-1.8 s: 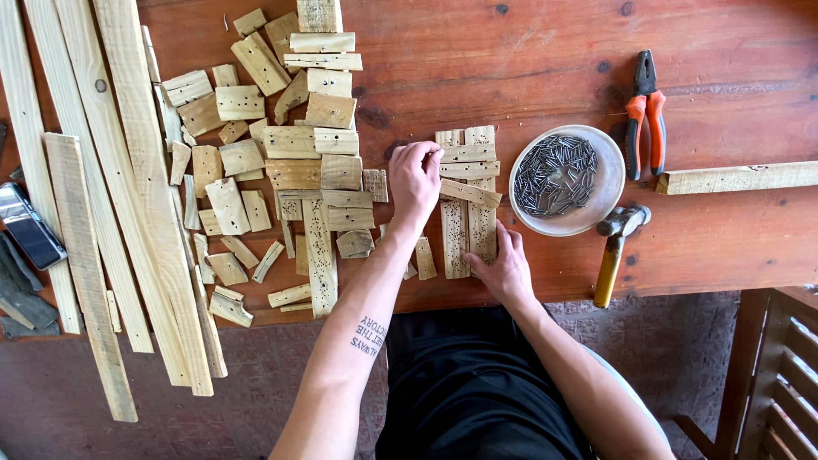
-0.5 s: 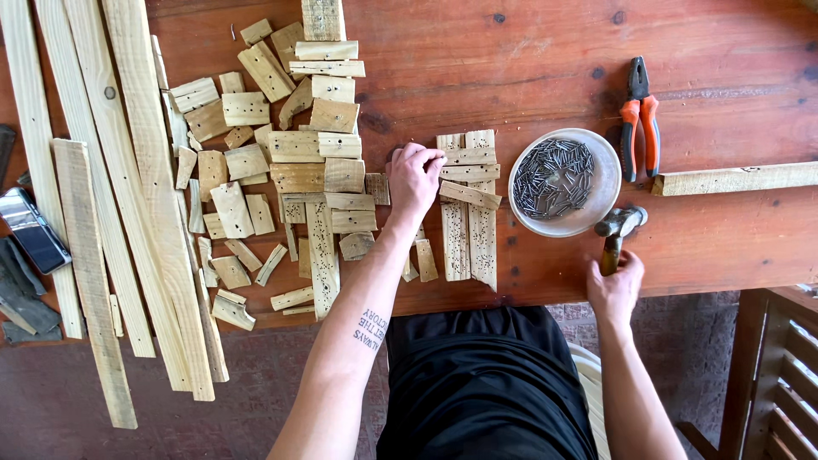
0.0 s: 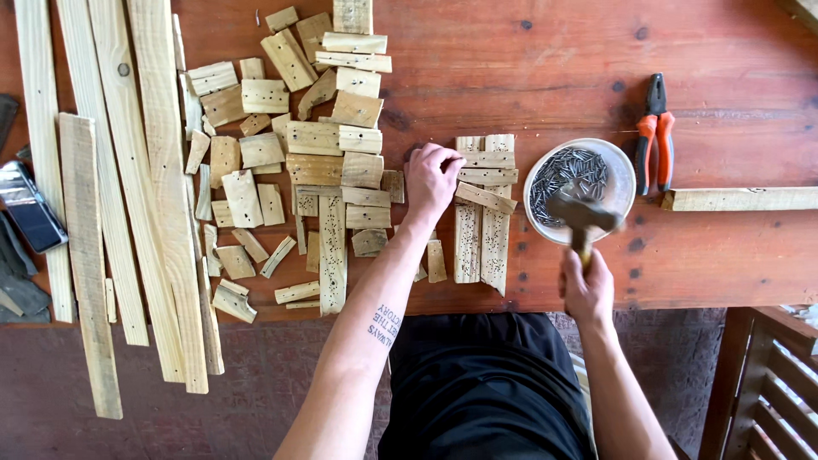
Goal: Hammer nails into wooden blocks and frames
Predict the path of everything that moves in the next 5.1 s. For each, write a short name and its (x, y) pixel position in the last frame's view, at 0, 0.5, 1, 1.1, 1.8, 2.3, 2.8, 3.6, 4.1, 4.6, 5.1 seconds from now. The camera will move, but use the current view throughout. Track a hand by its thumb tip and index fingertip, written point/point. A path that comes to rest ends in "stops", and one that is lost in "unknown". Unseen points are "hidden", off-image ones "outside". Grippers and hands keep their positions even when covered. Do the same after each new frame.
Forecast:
hammer with yellow handle: (582, 235) (494, 179) (510, 177) (514, 180) (500, 182) (523, 181) (614, 261) (610, 260) (614, 252) stops
left hand: (463, 162)/(459, 160) (460, 163)/(458, 161) (454, 170)/(447, 160) (472, 193)/(470, 178) (489, 205)/(478, 170) (497, 204)/(481, 165) (467, 236)/(450, 199) (478, 235)/(456, 200) (493, 233)/(456, 201) (487, 236)/(458, 203) (511, 217)/(506, 190)
right hand: (569, 249)/(565, 266) (485, 197)/(499, 200) (499, 195)/(512, 197) (503, 198)/(516, 200) (488, 199)/(503, 199) (509, 203)/(521, 204) (603, 277)/(621, 277) (605, 281)/(627, 276) (621, 226)/(626, 224) (541, 181)/(544, 177) (533, 181)/(534, 174)

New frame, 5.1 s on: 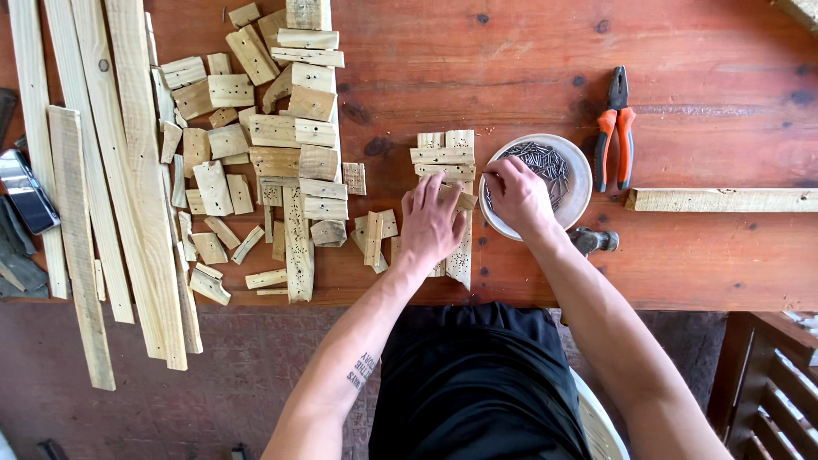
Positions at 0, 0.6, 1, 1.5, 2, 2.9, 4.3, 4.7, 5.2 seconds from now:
hammer with yellow handle: (585, 248) (585, 248) (585, 248) (585, 248) (585, 248) (497, 211) (497, 211) (493, 213) (528, 237)
left hand: (463, 213)/(461, 187) (456, 211)/(458, 184) (460, 180)/(459, 168) (461, 179)/(458, 171) (465, 174)/(461, 177) (464, 175)/(457, 181) (449, 177)/(450, 165) stops
right hand: (487, 178)/(487, 171) (464, 171)/(462, 167) (462, 176)/(457, 173) (469, 175)/(471, 173) (578, 239)/(592, 236) (482, 218)/(477, 240) (477, 221)/(471, 231) (475, 221)/(473, 232) (514, 252)/(515, 265)

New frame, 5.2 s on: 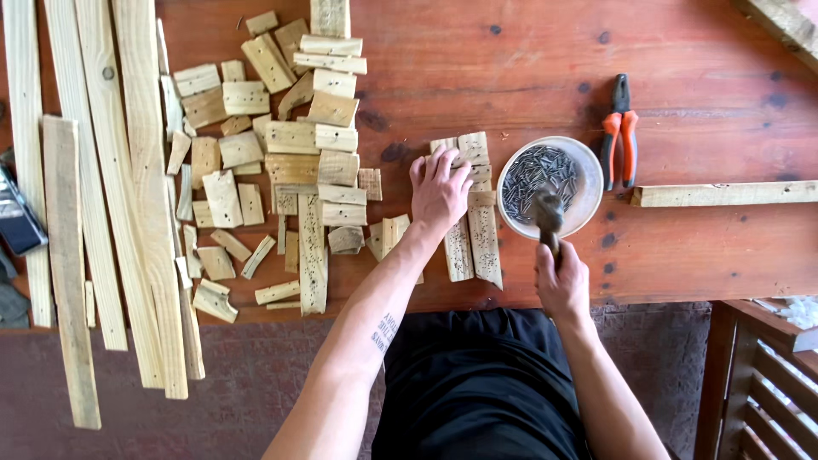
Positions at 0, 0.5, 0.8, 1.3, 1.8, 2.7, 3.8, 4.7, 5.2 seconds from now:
hammer with yellow handle: (548, 234) (603, 263) (600, 249) (584, 253) stops
left hand: (471, 181)/(470, 167) (478, 176)/(475, 174) (496, 179)/(497, 179) (528, 192)/(529, 180) (529, 185)/(525, 182) (538, 193)/(535, 185) (557, 253)/(555, 244) (503, 265)/(498, 265) (480, 278)/(475, 278)
right hand: (543, 246)/(542, 260) (589, 271)/(601, 275) (581, 256)/(597, 257) (573, 245)/(589, 257) (570, 248)/(587, 258) (570, 249)/(586, 257) (599, 255)/(586, 241) (538, 206)/(531, 195) (510, 191)/(508, 178)

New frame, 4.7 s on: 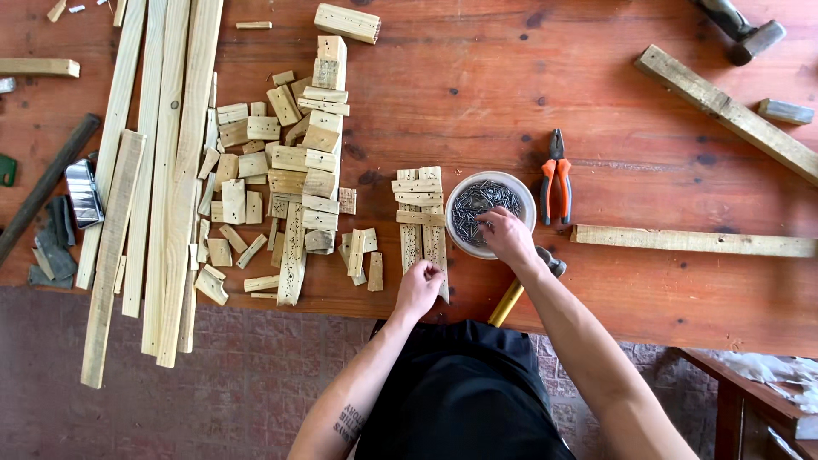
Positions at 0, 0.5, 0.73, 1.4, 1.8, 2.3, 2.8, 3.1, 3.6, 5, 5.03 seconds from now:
hammer with yellow handle: (520, 286) (520, 286) (520, 286) (520, 286) (520, 286) (520, 286) (520, 286) (520, 286) (520, 286) (480, 252) (470, 246)
small metal nail: hidden hidden hidden (473, 218) (430, 200) (397, 198) (417, 196) stops
left hand: (443, 275)/(441, 275) (424, 285)/(421, 286) (422, 268)/(421, 270) (423, 264)/(421, 265) (396, 234)/(399, 233) (395, 208)/(395, 200) (403, 207)/(405, 198) (401, 207)/(394, 186) (417, 202)/(418, 196) (422, 200)/(418, 205) (422, 201)/(418, 205)
right hand: (480, 229)/(476, 220) (457, 214)/(457, 204) (466, 213)/(468, 208) (474, 218)/(489, 215) (433, 201)/(442, 197) (404, 199)/(407, 196) (423, 196)/(429, 195) (423, 198)/(429, 197) (418, 195)/(423, 197) (476, 252)/(470, 264) (468, 244)/(461, 258)

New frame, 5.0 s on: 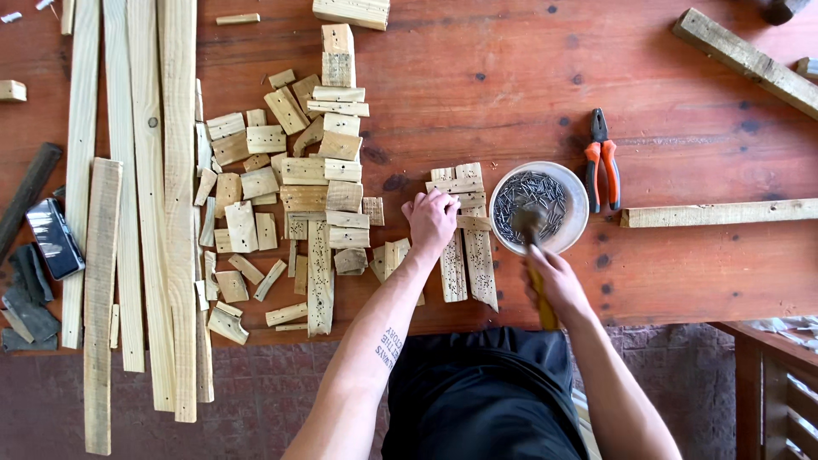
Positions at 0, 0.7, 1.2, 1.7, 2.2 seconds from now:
hammer with yellow handle: (534, 253) (474, 225) (482, 222) (469, 223) (487, 226)
left hand: (460, 206)/(456, 211) (456, 207)/(456, 211) (461, 222)/(449, 206) (467, 247)/(458, 214) (475, 244)/(448, 214)
right hand: (532, 252)/(524, 267) (469, 219)/(464, 241) (481, 219)/(470, 241) (464, 217)/(462, 242) (487, 225)/(477, 246)

